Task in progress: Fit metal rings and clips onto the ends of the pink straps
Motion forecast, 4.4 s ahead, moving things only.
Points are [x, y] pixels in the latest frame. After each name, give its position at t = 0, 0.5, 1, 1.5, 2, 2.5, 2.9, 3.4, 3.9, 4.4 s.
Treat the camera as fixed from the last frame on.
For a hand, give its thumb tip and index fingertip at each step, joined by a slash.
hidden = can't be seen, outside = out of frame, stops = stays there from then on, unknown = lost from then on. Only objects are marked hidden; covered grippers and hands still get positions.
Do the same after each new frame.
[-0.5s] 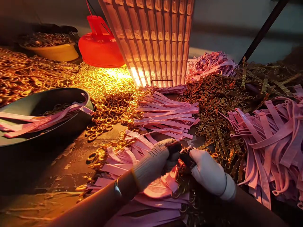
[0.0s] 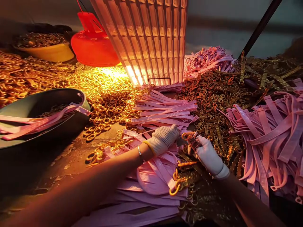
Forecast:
gold metal clip: [181, 149] [181, 143] [182, 147] [181, 147] [178, 152] hidden hidden hidden hidden hidden
gold metal clip: hidden hidden hidden hidden hidden [220, 130] [221, 129] [185, 152] [179, 158] [205, 139]
gold metal ring: hidden hidden hidden hidden hidden hidden [172, 156] [175, 149] [177, 152] hidden
left hand: [177, 135]/[177, 135] [173, 135]/[169, 143] [177, 147]/[170, 152] [173, 153]/[176, 154] [172, 154]/[176, 157] [176, 152]/[179, 142] [167, 149]/[168, 137] [177, 154]/[169, 134] [177, 150]/[176, 138] [174, 137]/[174, 137]

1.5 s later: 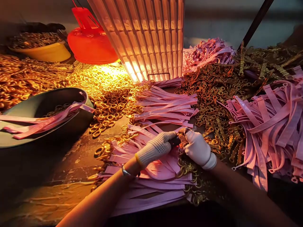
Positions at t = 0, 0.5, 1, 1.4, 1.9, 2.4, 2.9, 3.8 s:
pink strap: hidden hidden hidden hidden hidden [161, 123] [156, 127] [161, 123]
gold metal clip: hidden hidden [220, 120] [221, 120] [187, 140] [182, 146] [205, 129] [184, 136]
gold metal ring: hidden hidden hidden [175, 145] [178, 138] [179, 141] hidden hidden
left hand: [175, 143]/[179, 144] [175, 144]/[178, 147] [178, 142]/[181, 133] [170, 139]/[170, 128] [180, 142]/[172, 125] [180, 139]/[178, 129] [176, 129]/[176, 130] [183, 131]/[175, 139]
right hand: [188, 143]/[177, 134] [189, 146]/[183, 144] [220, 122]/[219, 123] [222, 121]/[221, 119] [184, 149]/[176, 133] [185, 152]/[184, 150] [206, 135]/[200, 126] [192, 142]/[187, 140]

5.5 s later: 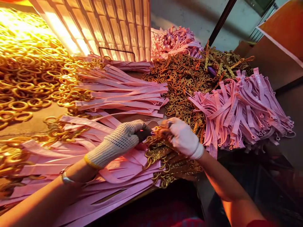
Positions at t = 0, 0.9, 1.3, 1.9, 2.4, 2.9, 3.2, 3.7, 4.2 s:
pink strap: hidden hidden hidden [120, 112] [119, 104] [122, 103] [118, 105] [109, 118] [107, 119]
gold metal clip: hidden [181, 117] [159, 128] [154, 135] [162, 128] [159, 131] [164, 126] [148, 129] [145, 131]
left hand: [147, 132]/[149, 134] [150, 131]/[150, 114] [144, 126]/[137, 112] [151, 127]/[149, 120] [152, 102]/[154, 103] [152, 97]/[154, 98] [150, 100]/[152, 103] [143, 124]/[138, 132] [139, 132]/[139, 139]
right hand: [175, 128]/[170, 126] [188, 111]/[185, 109] [151, 135]/[153, 118] [160, 138]/[154, 126] [170, 132]/[165, 130] [167, 137]/[161, 132] [169, 131]/[160, 124] [152, 136]/[150, 132] [153, 135]/[145, 128]

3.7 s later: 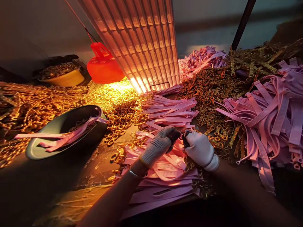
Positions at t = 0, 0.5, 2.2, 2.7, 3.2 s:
left hand: [180, 133]/[177, 140] [178, 139]/[178, 146] unknown
right hand: [187, 143]/[185, 140] [188, 143]/[181, 136] [239, 143]/[233, 143] [239, 142]/[240, 145] [247, 120]/[240, 117]

